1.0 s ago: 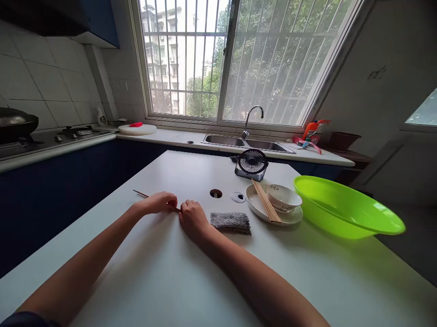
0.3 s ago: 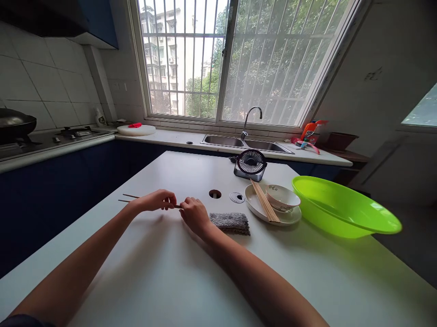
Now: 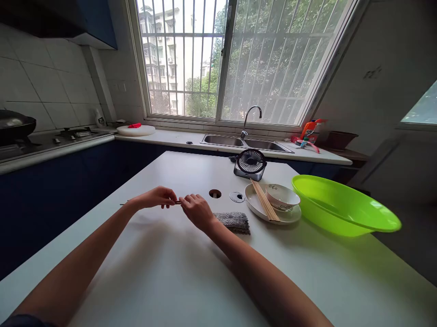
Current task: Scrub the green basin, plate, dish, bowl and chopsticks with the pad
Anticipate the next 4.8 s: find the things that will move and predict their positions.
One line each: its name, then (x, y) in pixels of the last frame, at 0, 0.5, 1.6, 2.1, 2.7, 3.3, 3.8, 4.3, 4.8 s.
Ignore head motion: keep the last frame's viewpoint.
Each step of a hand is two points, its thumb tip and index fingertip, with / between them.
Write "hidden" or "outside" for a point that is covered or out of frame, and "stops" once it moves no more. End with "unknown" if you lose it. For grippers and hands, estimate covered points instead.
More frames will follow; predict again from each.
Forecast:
pair of wooden chopsticks: (161, 203) (168, 204) (183, 202) (203, 204) (229, 200) (260, 196) (272, 199) stops
left hand: (177, 203)/(176, 203) (179, 206)/(182, 206) (193, 206)/(200, 202) (196, 205)/(205, 200) (216, 194)/(223, 194) (248, 193)/(257, 192) (265, 195)/(272, 196) (265, 196)/(273, 197) (269, 197)/(273, 199)
right hand: (184, 204)/(180, 201) (191, 207)/(185, 204) (211, 210)/(205, 205) (231, 214)/(225, 208) (255, 222)/(249, 216) (278, 223)/(271, 218) (281, 220)/(275, 217) (282, 220)/(276, 218) (286, 219)/(279, 213)

